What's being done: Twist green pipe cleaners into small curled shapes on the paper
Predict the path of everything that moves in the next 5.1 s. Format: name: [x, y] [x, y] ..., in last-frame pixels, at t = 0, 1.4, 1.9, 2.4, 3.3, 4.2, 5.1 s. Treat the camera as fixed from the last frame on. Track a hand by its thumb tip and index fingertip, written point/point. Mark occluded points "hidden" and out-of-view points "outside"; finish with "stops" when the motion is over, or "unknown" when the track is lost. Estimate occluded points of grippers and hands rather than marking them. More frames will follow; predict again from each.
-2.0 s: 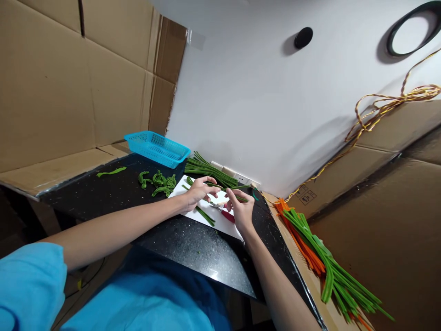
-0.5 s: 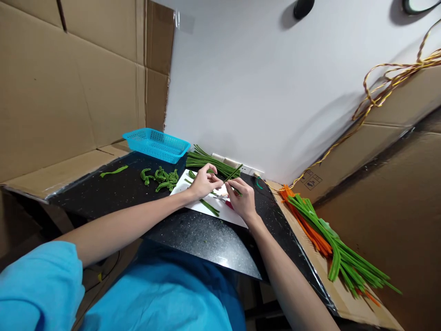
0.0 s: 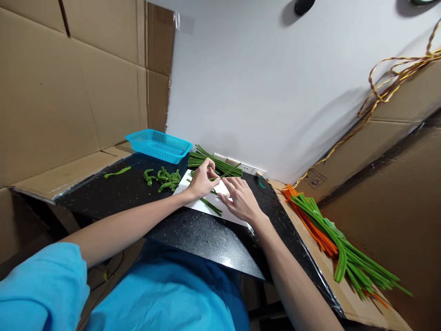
green pipe cleaner: [220, 177] [227, 181] [226, 183] [228, 182] [225, 183] [227, 181] [228, 188]
left hand: [219, 180]/[214, 171] [226, 185]/[215, 172] [224, 185]/[219, 176] [227, 183]/[219, 173] [226, 186]/[217, 169] [227, 186]/[217, 169] [229, 192]/[219, 176]
right hand: [219, 193]/[219, 181] [230, 185]/[225, 182] [226, 182]/[226, 188] [229, 182]/[231, 188] [230, 187]/[224, 186] [228, 180]/[229, 188] [228, 189]/[230, 196]

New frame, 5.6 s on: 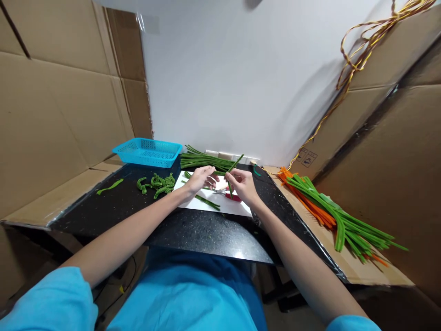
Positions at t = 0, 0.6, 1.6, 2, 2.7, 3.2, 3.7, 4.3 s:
left hand: [218, 167]/[215, 175] [219, 169]/[212, 174] [220, 170]/[212, 171] [230, 185]/[227, 187] [219, 166]/[215, 171] [220, 168]/[217, 169] [222, 173]/[219, 171] [223, 174]/[215, 182]
right hand: [224, 173]/[227, 182] [224, 173]/[226, 180] [221, 179]/[221, 183] [227, 169]/[226, 173] [223, 173]/[222, 178] [217, 177]/[216, 183] [216, 179]/[215, 185] [218, 177]/[222, 184]

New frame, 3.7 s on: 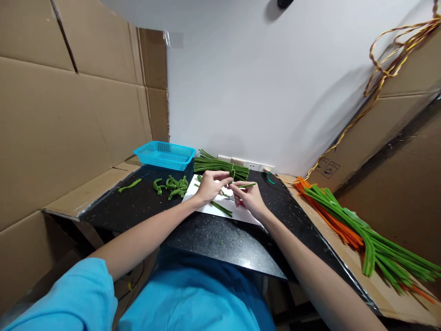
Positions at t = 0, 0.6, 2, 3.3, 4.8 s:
left hand: [236, 179]/[233, 177] [237, 181]/[229, 188] [237, 182]/[230, 186] [236, 189]/[232, 194] [238, 185]/[233, 187]
right hand: [230, 185]/[228, 190] [232, 183]/[235, 190] [237, 182]/[232, 179] [235, 179]/[236, 184] [237, 182]/[236, 180]

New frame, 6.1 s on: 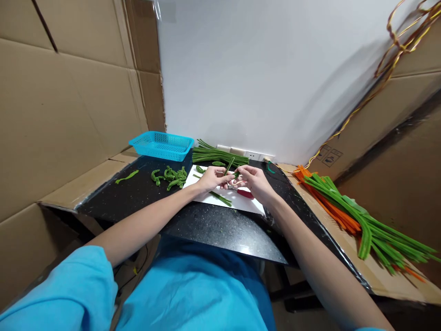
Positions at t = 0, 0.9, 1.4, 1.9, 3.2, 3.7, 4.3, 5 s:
left hand: [238, 176]/[230, 181] [235, 171]/[226, 176] [238, 176]/[232, 178] [241, 176]/[233, 180] [232, 169]/[229, 176] [233, 171]/[230, 178] stops
right hand: [238, 168]/[237, 173] [236, 169]/[236, 170] [235, 170]/[234, 175] [238, 170]/[236, 162] [236, 173]/[233, 173] [237, 175]/[233, 176] [238, 176]/[232, 178] [233, 171]/[232, 173]

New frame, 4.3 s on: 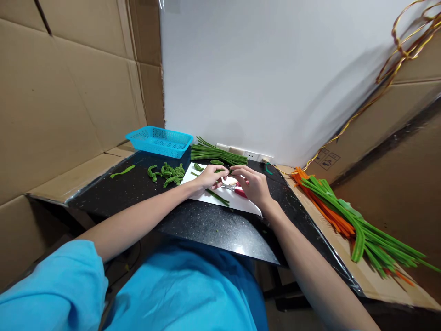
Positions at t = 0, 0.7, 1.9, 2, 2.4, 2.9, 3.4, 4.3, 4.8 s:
left hand: [231, 172]/[229, 177] [233, 172]/[229, 178] [231, 176]/[231, 181] [231, 174]/[230, 181] [231, 175]/[228, 180] [230, 179]/[223, 184] [230, 174]/[227, 180] [228, 176]/[229, 180] [227, 172]/[225, 177]

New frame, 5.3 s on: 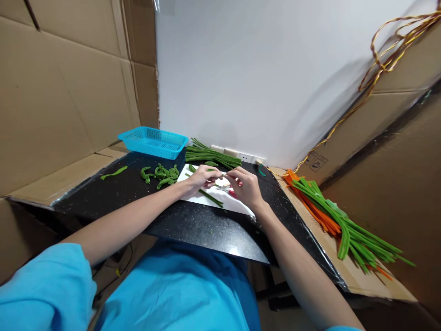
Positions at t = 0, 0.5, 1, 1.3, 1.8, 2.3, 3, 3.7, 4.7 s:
left hand: [225, 174]/[221, 179] [224, 175]/[226, 177] [223, 171]/[221, 178] [227, 173]/[226, 175] [229, 172]/[227, 177] [231, 174]/[226, 182] [220, 184]/[219, 188] [219, 175]/[220, 179] [220, 178]/[217, 182]

